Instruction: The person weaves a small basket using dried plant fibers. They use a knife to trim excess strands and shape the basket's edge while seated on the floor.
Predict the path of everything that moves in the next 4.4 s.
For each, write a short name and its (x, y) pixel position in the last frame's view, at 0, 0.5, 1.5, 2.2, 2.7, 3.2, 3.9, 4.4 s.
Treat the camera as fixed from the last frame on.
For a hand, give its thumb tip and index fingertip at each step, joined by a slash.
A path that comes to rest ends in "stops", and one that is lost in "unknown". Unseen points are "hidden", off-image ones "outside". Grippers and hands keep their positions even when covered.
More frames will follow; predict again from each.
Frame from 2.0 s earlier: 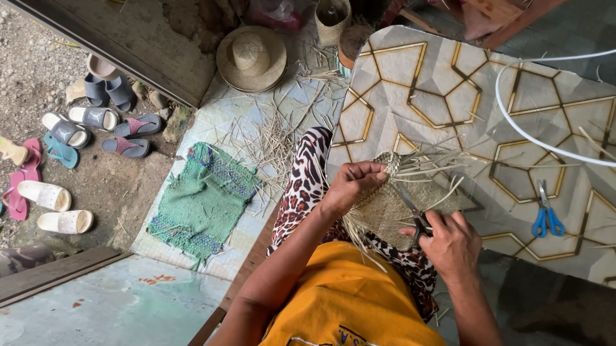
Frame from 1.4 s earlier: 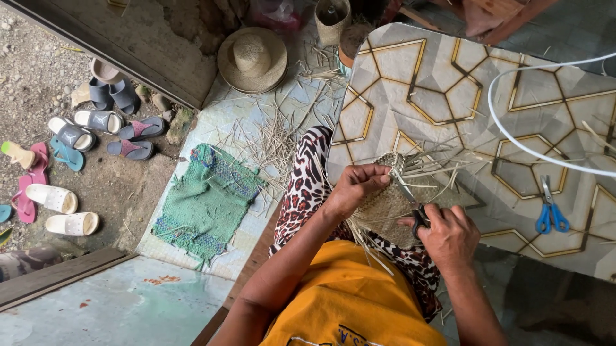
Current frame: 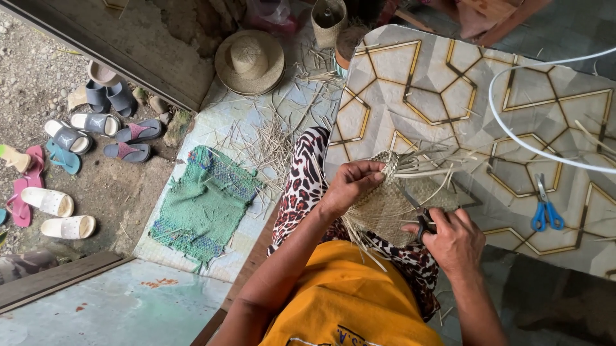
woven straw basket with loose strands: (398, 199) (393, 203) (392, 208) (390, 211) (392, 212) (394, 210) (399, 207) (393, 212)
left hand: (380, 178)/(385, 171) (385, 181)/(392, 174) (393, 185)/(400, 179) (395, 190)/(394, 180) (400, 194)/(398, 187) (394, 187)/(394, 180) (394, 172)/(393, 174) (398, 184)/(400, 184)

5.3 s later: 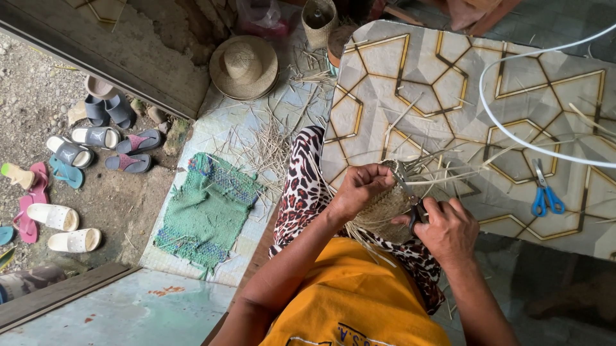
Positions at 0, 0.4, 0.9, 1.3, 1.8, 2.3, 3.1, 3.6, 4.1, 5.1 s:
woven straw basket with loose strands: (388, 206) (394, 196) (397, 200) (394, 204) (393, 206) (394, 208) (395, 210) (399, 209) (414, 186) (413, 164)
black-handled scissors: (412, 205) (415, 209) (422, 214) (418, 211) (416, 210) (418, 213) (420, 211) (417, 218) (443, 227) (428, 202)
left hand: (394, 179)/(395, 177) (383, 174)/(386, 171) (388, 174)/(391, 172) (392, 180)/(394, 177) (394, 185)/(397, 181) (394, 187)/(397, 184) (396, 188)/(399, 186) (402, 188)/(399, 192) (386, 175)/(366, 195) (387, 169)/(390, 160)
right hand: (390, 223)/(429, 212) (394, 228)/(428, 219) (400, 237)/(436, 222) (393, 231)/(431, 219) (391, 233)/(430, 222) (393, 236)/(432, 223) (400, 234)/(434, 225) (396, 242)/(430, 231) (414, 239)/(455, 222) (406, 217)/(444, 206)

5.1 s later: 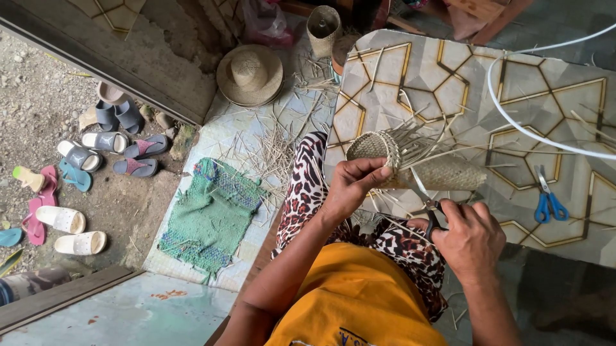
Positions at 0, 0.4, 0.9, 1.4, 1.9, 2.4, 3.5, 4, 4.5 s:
woven straw basket with loose strands: (414, 167) (415, 163) (417, 164) (421, 170) (423, 172) (418, 173) (422, 176) stops
left hand: (388, 172)/(391, 163) (391, 168)/(394, 158) (392, 168)/(396, 161) (395, 164)/(401, 156) (398, 167)/(406, 160) (385, 163)/(393, 154) (391, 170)/(398, 158) stops
right hand: (407, 220)/(445, 210) (410, 214)/(446, 202) (410, 214)/(449, 202) (407, 213)/(443, 196) (406, 213)/(441, 200) (413, 229)/(447, 222) (414, 224)/(451, 208) (461, 218)/(451, 207) (414, 221)/(451, 208)

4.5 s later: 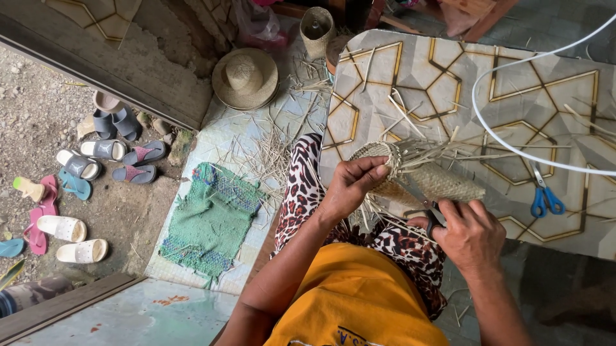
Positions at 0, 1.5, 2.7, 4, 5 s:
left hand: (385, 172)/(391, 160) (389, 174)/(398, 167) (397, 184)/(405, 177) (392, 186)/(400, 177) (402, 187)/(404, 180)
right hand: (408, 221)/(444, 206) (411, 233)/(447, 217) (410, 216)/(453, 206) (411, 228)/(448, 215) (409, 226)/(445, 217)

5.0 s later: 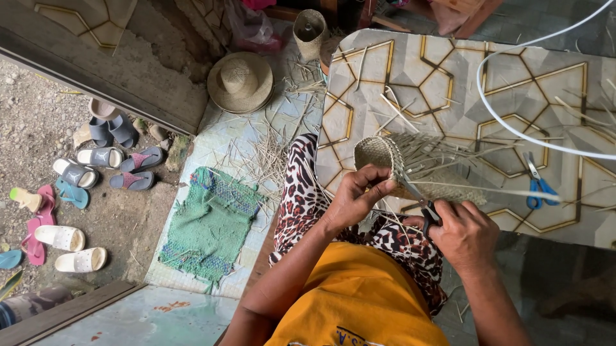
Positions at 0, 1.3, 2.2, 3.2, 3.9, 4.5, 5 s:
left hand: (396, 182)/(398, 175) (383, 177)/(386, 174) (395, 189)/(388, 198) (397, 188)/(393, 189) (386, 183)/(387, 184) (388, 183)/(391, 180) (393, 189)/(399, 187)
right hand: (404, 222)/(439, 211) (419, 235)/(444, 220) (444, 213)/(441, 201) (425, 213)/(441, 214) (437, 227)/(445, 218) (429, 221)/(435, 217) (436, 213)/(438, 215)

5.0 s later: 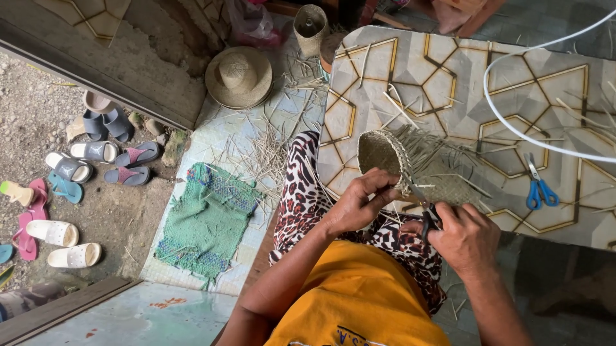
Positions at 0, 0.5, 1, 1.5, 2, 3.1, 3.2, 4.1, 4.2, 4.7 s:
left hand: (400, 190)/(406, 188) (400, 194)/(405, 188) (389, 181)/(392, 184) (387, 181)/(378, 194) (389, 182)/(390, 194) (396, 191)/(393, 201) (395, 189)/(392, 199) (383, 177)/(384, 183) (384, 178)/(386, 184) (393, 190)/(390, 198)
right hand: (439, 214)/(442, 216) (425, 213)/(440, 217) (415, 226)/(440, 224) (405, 235)/(439, 218) (426, 216)/(440, 217) (420, 214)/(437, 213) (421, 213)/(438, 215) (433, 221)/(440, 223) (408, 225)/(439, 220) (428, 216)/(438, 212)

